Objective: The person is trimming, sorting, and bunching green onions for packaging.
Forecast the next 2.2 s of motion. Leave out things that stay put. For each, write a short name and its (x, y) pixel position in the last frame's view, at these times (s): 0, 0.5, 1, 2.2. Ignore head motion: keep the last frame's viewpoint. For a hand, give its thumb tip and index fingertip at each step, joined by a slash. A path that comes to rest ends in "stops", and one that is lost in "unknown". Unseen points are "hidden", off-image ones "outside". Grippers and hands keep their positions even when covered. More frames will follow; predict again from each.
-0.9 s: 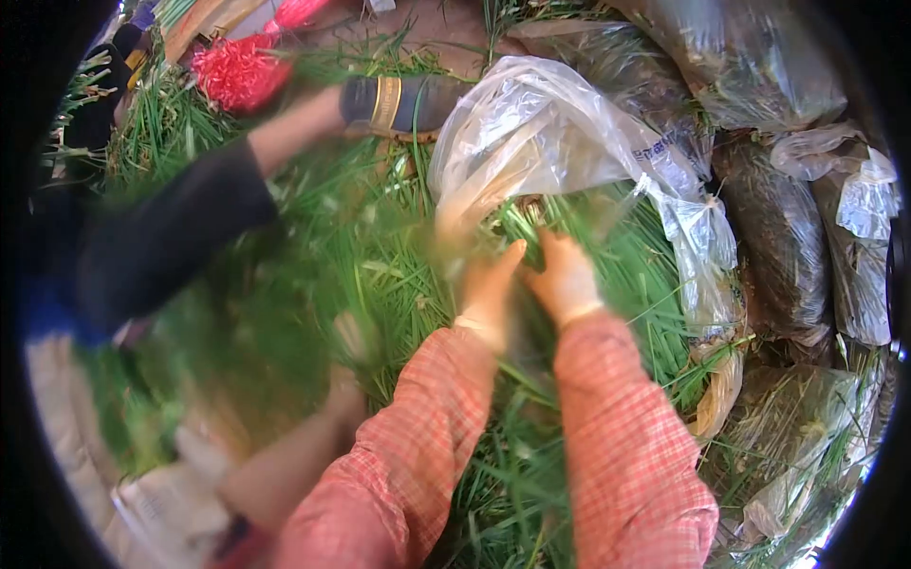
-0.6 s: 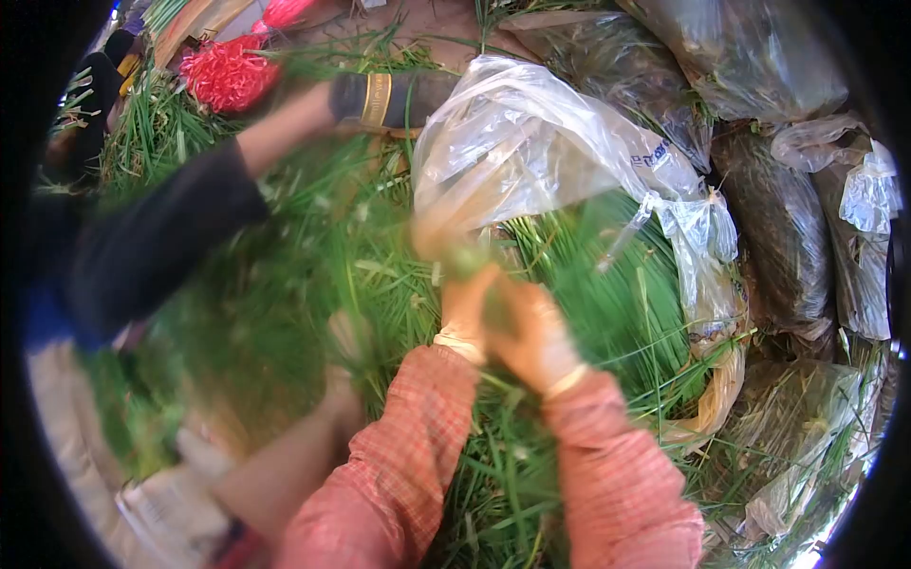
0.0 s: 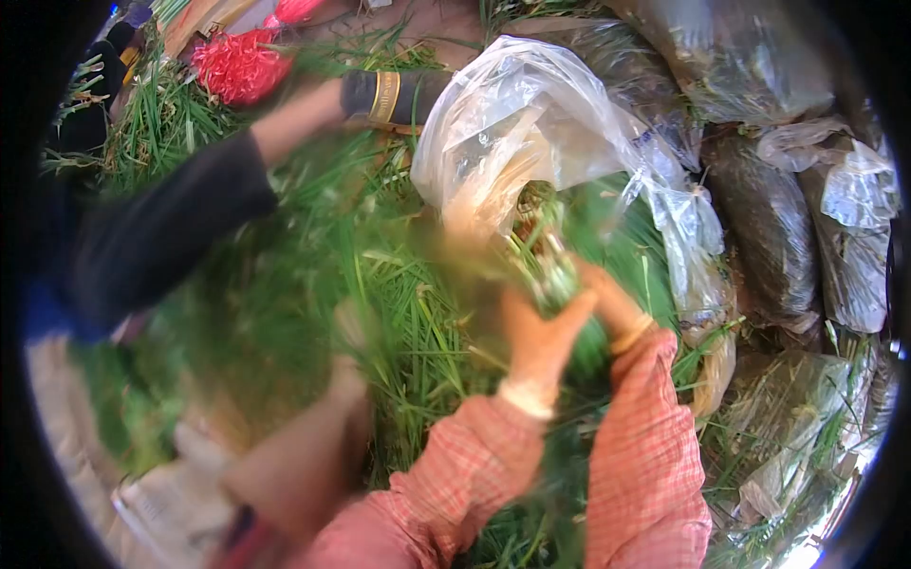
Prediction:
bunch of green onions: (567, 296) (561, 514) hidden hidden
left hand: (587, 294)/(553, 260) (425, 508)/(435, 453) unknown
right hand: (561, 266)/(538, 259) (450, 521)/(462, 483) unknown

